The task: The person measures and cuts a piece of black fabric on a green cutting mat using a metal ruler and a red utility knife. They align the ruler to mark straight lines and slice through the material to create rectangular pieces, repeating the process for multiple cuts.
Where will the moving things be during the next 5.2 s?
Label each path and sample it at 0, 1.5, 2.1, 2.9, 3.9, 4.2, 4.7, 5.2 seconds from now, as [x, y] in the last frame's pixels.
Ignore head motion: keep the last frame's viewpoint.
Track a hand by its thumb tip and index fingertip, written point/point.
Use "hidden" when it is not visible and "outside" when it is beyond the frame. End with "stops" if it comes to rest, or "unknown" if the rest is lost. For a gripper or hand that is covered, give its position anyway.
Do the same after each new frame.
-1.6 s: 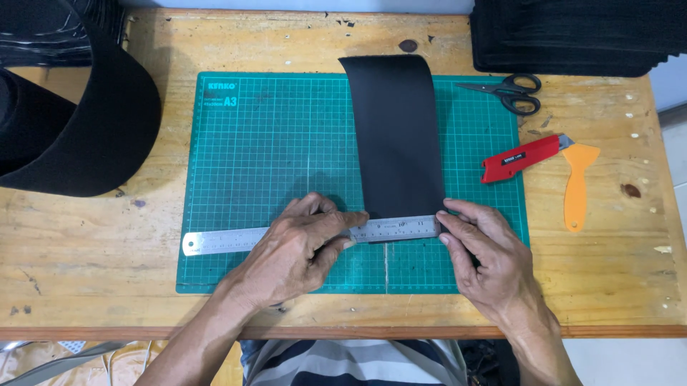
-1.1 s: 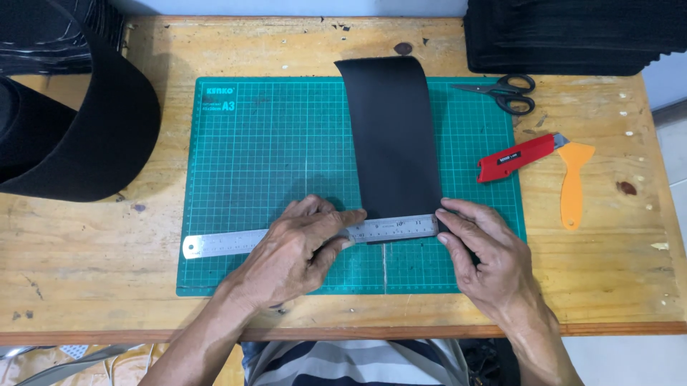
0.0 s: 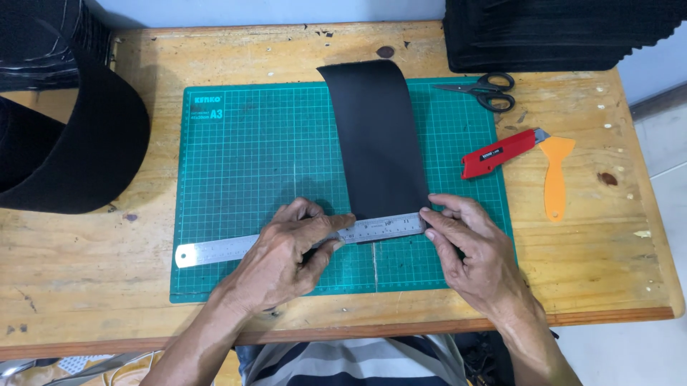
left hand: [334, 244]/[352, 217] [335, 244]/[353, 217] [336, 244]/[357, 233] [336, 246]/[357, 231] [338, 242]/[359, 213] [339, 244]/[356, 197] [337, 244]/[356, 220] [338, 245]/[354, 218]

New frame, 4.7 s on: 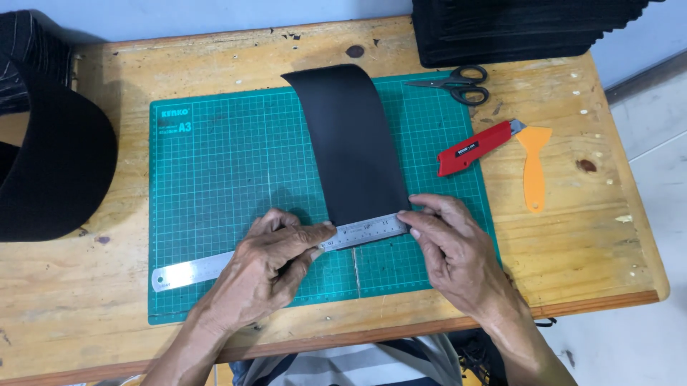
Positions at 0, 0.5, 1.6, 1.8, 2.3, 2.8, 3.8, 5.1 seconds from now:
red utility knife: [478, 148] [478, 148] [478, 148] [478, 148] [478, 148] [478, 148] [507, 271] [458, 289]
left hand: [313, 253]/[331, 227] [314, 253]/[329, 225] [313, 251]/[330, 227] [313, 252]/[331, 229] [358, 230]/[370, 229] [382, 232]/[380, 239] [363, 236]/[397, 229] [364, 236]/[397, 226]
right hand: [418, 227]/[401, 215] [416, 229]/[398, 222] [418, 229]/[399, 220] [418, 231]/[398, 222] [418, 231]/[398, 222] [423, 233]/[413, 208] [467, 263]/[475, 233] [419, 260]/[427, 245]

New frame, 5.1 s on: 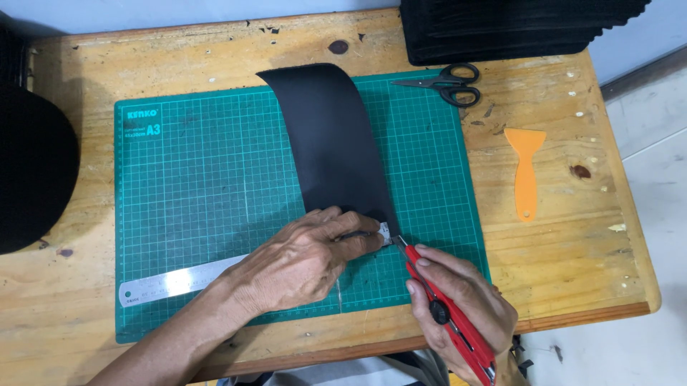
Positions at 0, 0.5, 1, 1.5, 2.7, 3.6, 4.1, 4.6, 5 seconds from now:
red utility knife: [449, 311] [432, 314] [428, 312] [441, 316] [435, 321] [465, 229] [466, 242] stops
left hand: [350, 250]/[386, 239] [350, 247]/[387, 236] [351, 249]/[388, 236] [353, 247]/[388, 236] [352, 246]/[389, 237] [350, 249]/[387, 240] [355, 249]/[388, 239] [358, 243]/[362, 224] [353, 231]/[350, 230]
right hand: [409, 278]/[416, 263] [405, 280]/[406, 266] [407, 283]/[405, 267] [413, 279]/[417, 269] [412, 284]/[408, 274] [455, 235]/[439, 216] [399, 235]/[401, 239] [408, 239]/[403, 242] [399, 247]/[399, 250]

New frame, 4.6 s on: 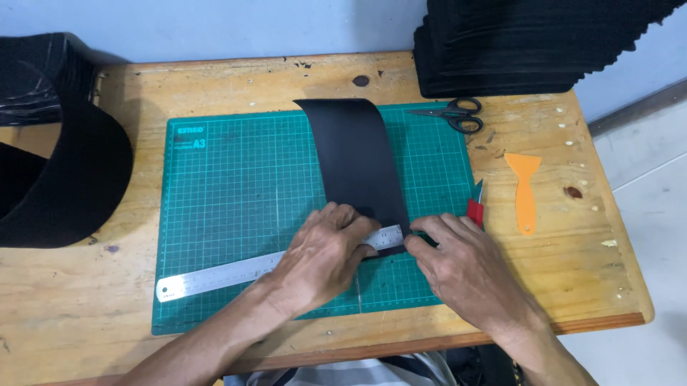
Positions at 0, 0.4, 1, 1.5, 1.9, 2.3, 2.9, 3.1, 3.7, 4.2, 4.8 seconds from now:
metal ruler: [279, 263] [273, 263] [249, 249] [242, 245] [238, 253] [231, 259] [238, 274] [244, 276] [271, 259] [280, 248] [281, 245]
rectangular black fabric piece: [357, 175] [359, 173] [365, 173] [371, 183] [396, 196] [379, 176] [370, 170] [361, 167] stops
left hand: [373, 249]/[377, 231] [369, 237]/[366, 236] [336, 208]/[347, 198] [322, 198]/[340, 182] [327, 209]/[344, 188] [321, 218]/[329, 207] [329, 233]/[333, 229] [328, 231]/[351, 218] [355, 232]/[371, 220] [364, 229]/[383, 217] [314, 258]/[329, 233]
right hand: [418, 245]/[413, 247] [411, 251]/[410, 254] [425, 195]/[436, 179] [427, 205]/[428, 177] [445, 141]/[410, 150] [399, 109]/[382, 84] [390, 263]/[370, 249] [402, 252]/[390, 233] [390, 249]/[396, 226] [393, 249]/[401, 225] [395, 248]/[403, 225]

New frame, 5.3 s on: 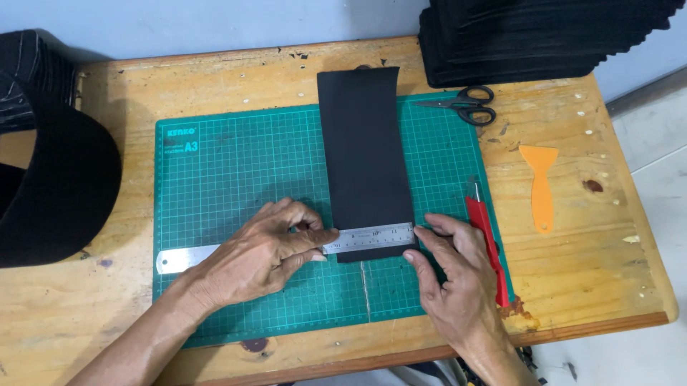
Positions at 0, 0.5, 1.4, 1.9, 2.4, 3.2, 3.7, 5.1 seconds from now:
red utility knife: [489, 244] [489, 244] [489, 244] [489, 244] [489, 244] [489, 244] [486, 241] [535, 301]
right hand: [407, 252]/[415, 227] [419, 242]/[416, 223] [423, 249]/[416, 227] [425, 249]/[416, 229] [425, 249]/[415, 229] [424, 251]/[417, 227] [469, 241]/[477, 215] [514, 307]/[511, 249]

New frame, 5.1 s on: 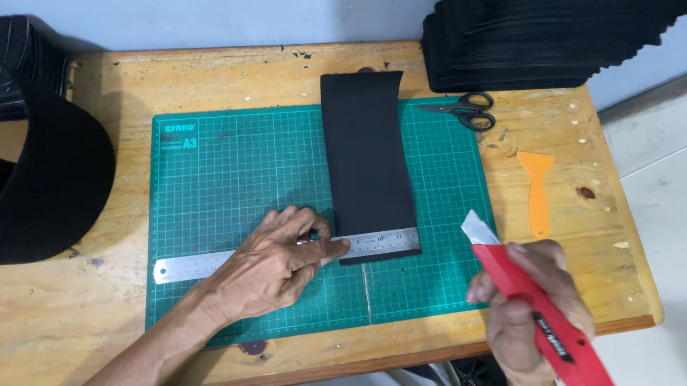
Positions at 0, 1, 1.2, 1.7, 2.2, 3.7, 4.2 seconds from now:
red utility knife: [534, 303] [495, 303] [483, 304] [468, 305] [466, 306] [484, 306] [421, 318]
right hand: [519, 310]/[515, 252] [468, 268]/[479, 254] [455, 271]/[471, 255] [437, 270]/[454, 256] [439, 269]/[454, 256] [459, 269]/[472, 263] [380, 297]/[389, 276]

